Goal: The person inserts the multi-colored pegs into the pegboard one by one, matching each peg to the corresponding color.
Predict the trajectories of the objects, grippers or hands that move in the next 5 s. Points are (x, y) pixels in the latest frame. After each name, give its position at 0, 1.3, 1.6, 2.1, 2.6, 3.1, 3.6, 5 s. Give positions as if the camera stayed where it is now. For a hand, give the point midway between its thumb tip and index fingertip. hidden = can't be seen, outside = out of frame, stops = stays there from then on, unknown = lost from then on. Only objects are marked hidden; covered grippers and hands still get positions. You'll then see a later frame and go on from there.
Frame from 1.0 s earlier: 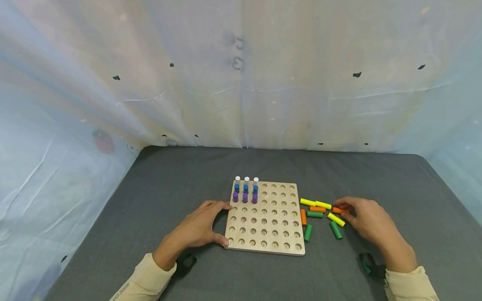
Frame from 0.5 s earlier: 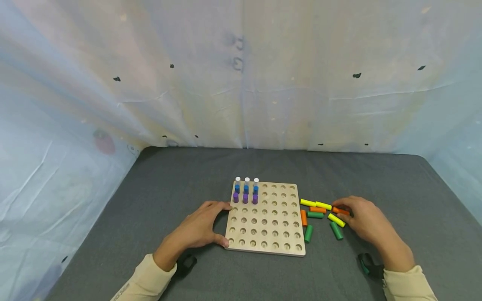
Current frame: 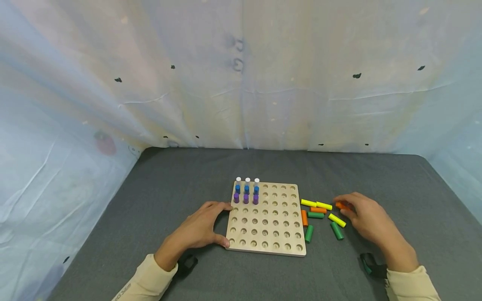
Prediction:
orange peg: (341, 206) (328, 200) (321, 197) (291, 195) (260, 199) (241, 200) (236, 203) (235, 207)
right hand: (335, 208) (324, 203) (315, 201) (285, 198) (255, 202) (236, 203) (231, 205) (239, 208)

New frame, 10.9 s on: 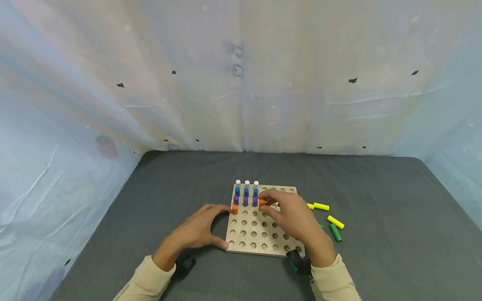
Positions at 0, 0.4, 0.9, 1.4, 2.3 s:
orange peg: (262, 203) (249, 202) (246, 206) (246, 207) (245, 210)
right hand: (257, 206) (244, 206) (240, 210) (239, 210) (246, 209)

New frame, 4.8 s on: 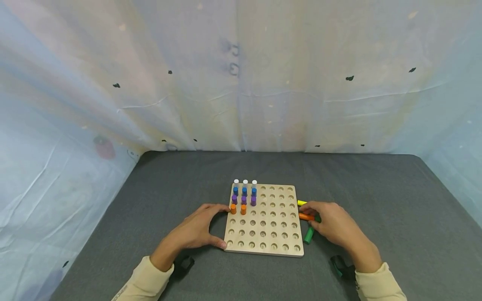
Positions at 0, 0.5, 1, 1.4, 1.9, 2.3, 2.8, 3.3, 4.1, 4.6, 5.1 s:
orange peg: (307, 217) (307, 217) (306, 212) (305, 208) (306, 206) (297, 208) (270, 203) (252, 204) (253, 208) stops
right hand: (301, 219) (300, 218) (300, 214) (300, 209) (301, 209) (291, 211) (264, 206) (247, 209) (248, 211) stops

